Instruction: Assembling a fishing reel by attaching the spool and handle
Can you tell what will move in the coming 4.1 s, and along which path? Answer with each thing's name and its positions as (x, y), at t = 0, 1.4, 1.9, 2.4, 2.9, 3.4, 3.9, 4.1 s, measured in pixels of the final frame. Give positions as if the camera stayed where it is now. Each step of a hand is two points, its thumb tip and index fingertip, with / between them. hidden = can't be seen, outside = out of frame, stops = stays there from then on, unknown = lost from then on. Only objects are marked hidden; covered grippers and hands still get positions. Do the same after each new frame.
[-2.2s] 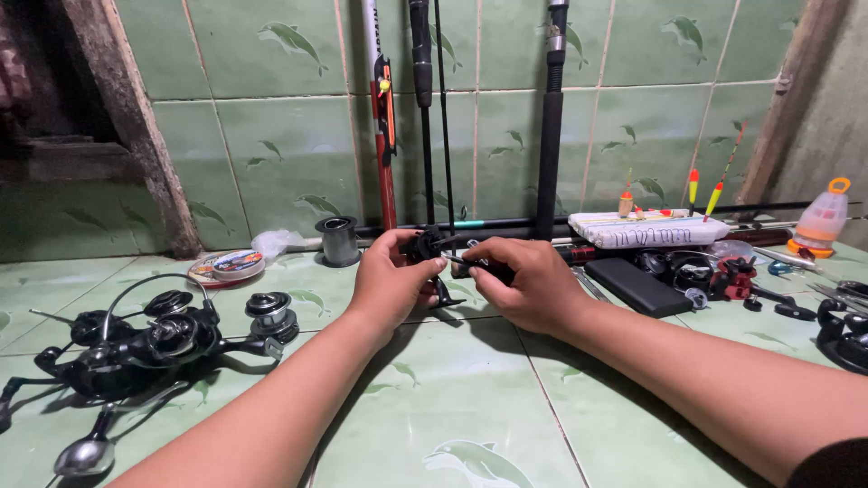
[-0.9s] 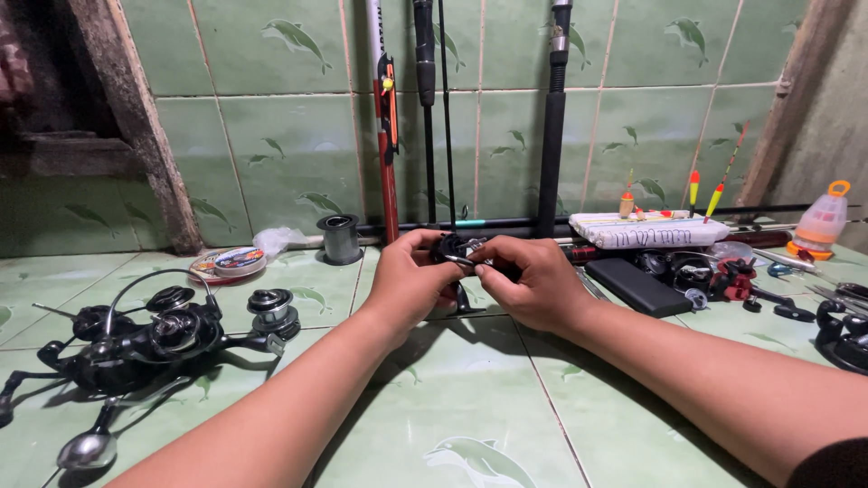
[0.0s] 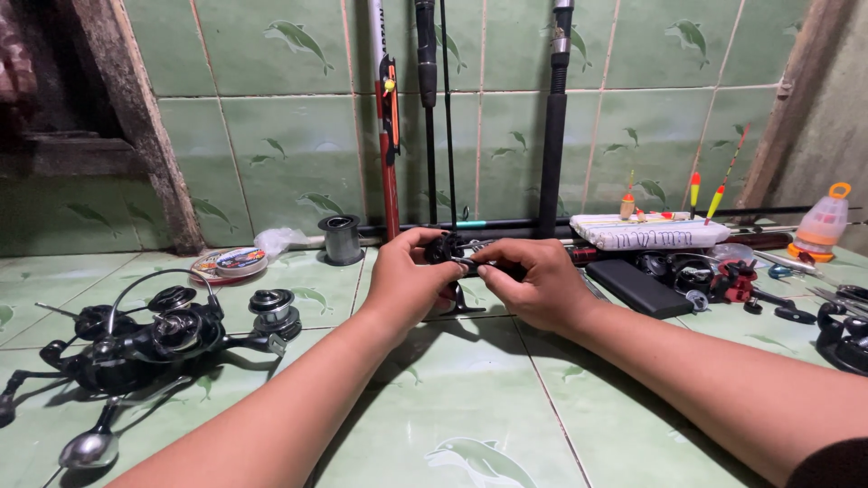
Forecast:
black fishing reel body: (448, 260) (435, 267) (458, 277) (465, 270) (475, 262) (479, 283) (484, 303) (484, 303)
black reel side cover: hidden hidden (431, 250) (427, 257) (411, 271) (407, 272) (416, 285) (419, 286)
left hand: (456, 271)/(451, 239) (443, 276)/(425, 249) (451, 252)/(445, 252) (439, 262)/(439, 255) (414, 252)/(426, 251) (398, 251)/(415, 255) (414, 264)/(433, 273) (423, 267)/(421, 272)
right hand: (488, 269)/(475, 264) (500, 274)/(492, 272) (477, 268)/(460, 255) (474, 263)/(463, 239) (509, 227)/(505, 241) (518, 236)/(513, 253) (515, 253)/(520, 280) (513, 262)/(526, 282)

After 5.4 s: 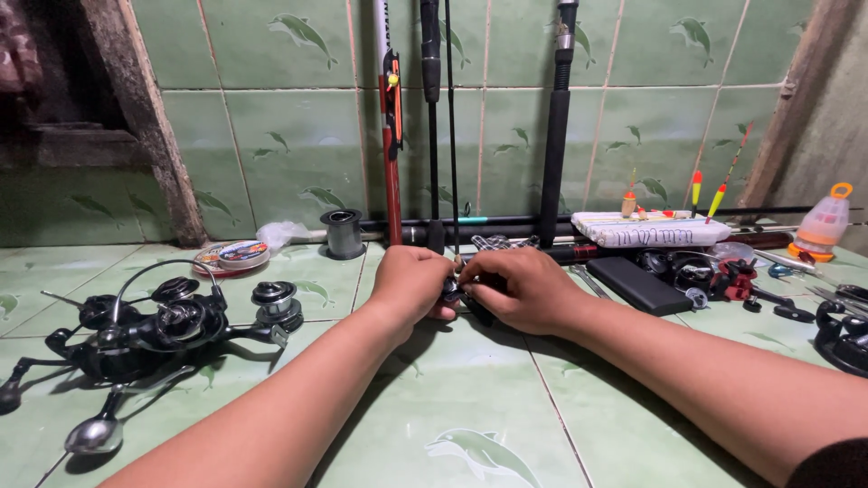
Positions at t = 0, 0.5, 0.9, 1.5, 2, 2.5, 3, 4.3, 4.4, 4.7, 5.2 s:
black reel side cover: (449, 289) (433, 297) (468, 303) stops
left hand: (449, 268)/(454, 273) (424, 278)/(439, 276) (435, 280)/(442, 278) (520, 218)/(526, 226) (740, 245)/(734, 248) (851, 334)/(841, 341) (772, 309)/(775, 311) outside/(839, 329) outside outside outside
right hand: (474, 288)/(465, 283) (484, 268)/(479, 271) (485, 259)/(482, 268) (532, 215)/(528, 214) (767, 233)/(772, 227) (829, 265)/(843, 262) (763, 227)/(774, 225) (854, 240)/(861, 241) (853, 240)/(861, 239) (856, 243)/(862, 241) (860, 243)/outside

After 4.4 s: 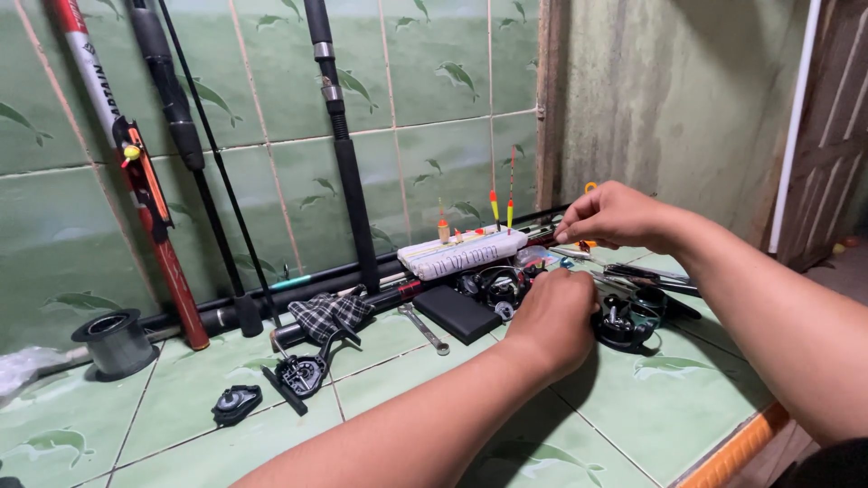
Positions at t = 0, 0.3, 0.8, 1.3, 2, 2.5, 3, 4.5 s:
black reel side cover: (236, 403) (236, 403) (236, 403) (236, 403) (236, 403) (236, 403) (272, 400) (278, 397)
round metal gear with shaft: hidden hidden hidden hidden (267, 391) (267, 391) (277, 392) (281, 326)
left hand: (593, 308)/(582, 307) (590, 315)/(602, 295) (603, 310)/(612, 294) (472, 296)/(476, 291) (238, 366)/(252, 358) (253, 384)/(276, 373) (288, 418)/(283, 396) (264, 340)/(275, 328)
right hand: (565, 243)/(569, 242) (567, 245)/(570, 243) (568, 245)/(574, 243) (484, 231)/(483, 233) (298, 357)/(295, 354) (294, 384)/(293, 375) (291, 387)/(288, 386) (314, 292)/(304, 297)

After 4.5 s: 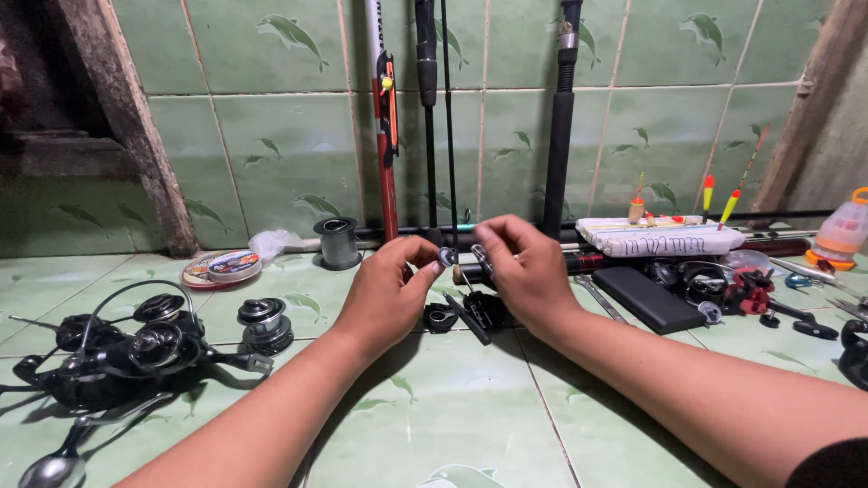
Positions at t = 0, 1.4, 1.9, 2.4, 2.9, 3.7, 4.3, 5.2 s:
round metal gear with shaft: (448, 258) (444, 234) (457, 234) (456, 244) (452, 246) (454, 250) (605, 285) (820, 334)
left hand: (434, 264)/(444, 257) (441, 246)/(453, 247) (446, 264)/(474, 249) (459, 248)/(437, 217) (441, 243)/(431, 221) (449, 248)/(430, 223) (537, 234)/(537, 226) (812, 363)/(806, 358)
right hand: (484, 234)/(474, 236) (456, 250)/(448, 236) (465, 247)/(463, 239) (457, 254)/(461, 243) (457, 257)/(457, 239) (457, 258)/(457, 254) (596, 247)/(596, 251) (839, 345)/(823, 339)

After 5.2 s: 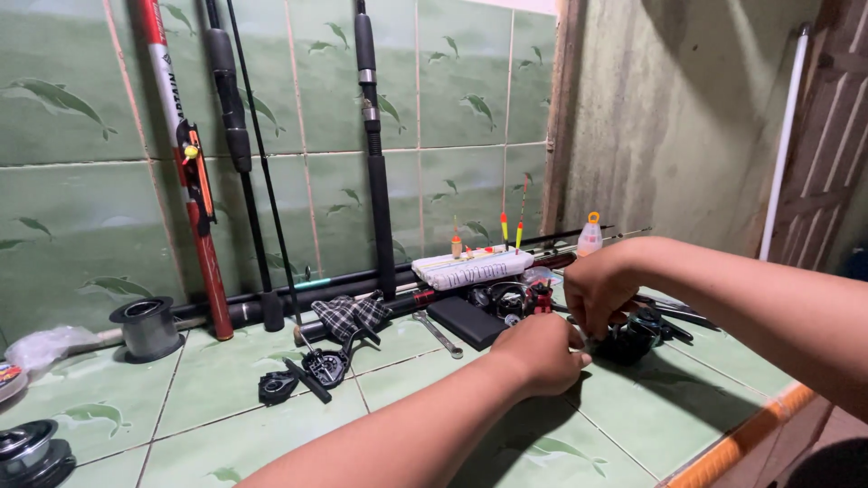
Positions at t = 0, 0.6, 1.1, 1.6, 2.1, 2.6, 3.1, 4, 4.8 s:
black reel side cover: (277, 388) (277, 388) (282, 397) (288, 407) (289, 392) (288, 368) (286, 361) (260, 396) hidden
round metal gear with shaft: (576, 336) hidden hidden (663, 392) stops
left hand: (583, 359)/(582, 355) (559, 358)/(564, 356) (340, 340)/(341, 336) (283, 455)/(270, 405) (288, 452)/(281, 391) (274, 431)/(280, 378) (275, 416)/(275, 367) (250, 429)/(241, 394) (262, 456)/(275, 448)
right hand: (600, 337)/(592, 335) (546, 317)/(557, 312) (378, 338)/(392, 339) (306, 425)/(294, 419) (306, 422)/(295, 411) (297, 401)/(290, 387) (293, 391)/(285, 386) (301, 435)/(320, 427) (309, 435)/(322, 422)

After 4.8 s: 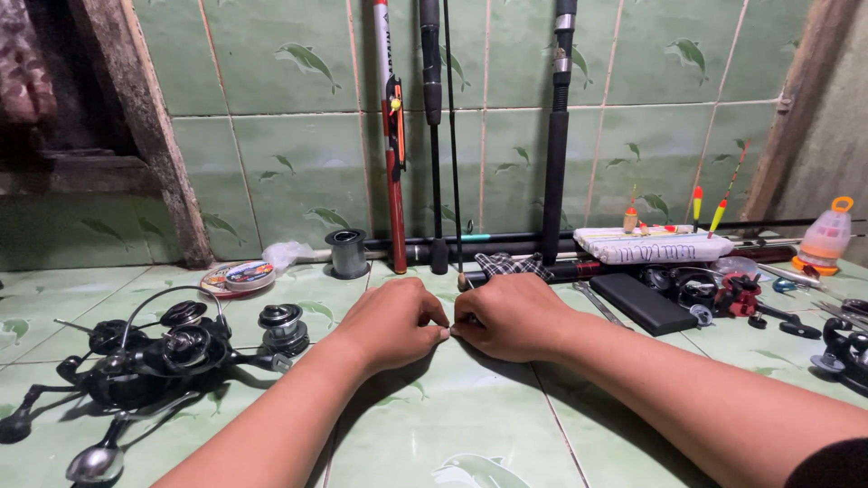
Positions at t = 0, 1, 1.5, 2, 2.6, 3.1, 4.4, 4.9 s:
black fishing reel body: (483, 326) (483, 326) (483, 326) (483, 326) (483, 326) (483, 326) (525, 307) (520, 306)
left hand: (437, 333)/(443, 332) (436, 283)/(436, 295) (560, 257)/(561, 250) (765, 323)/(755, 323) (793, 342)/(765, 344) (795, 350)/(786, 355) (480, 280)/(469, 292) (492, 272)/(490, 289)
right hand: (468, 328)/(476, 324) (472, 302)/(473, 311) (591, 249)/(613, 250) (770, 294)/(811, 284) (809, 349)/(809, 335) (831, 351)/(812, 334) (545, 312)/(530, 297) (540, 314)/(529, 302)

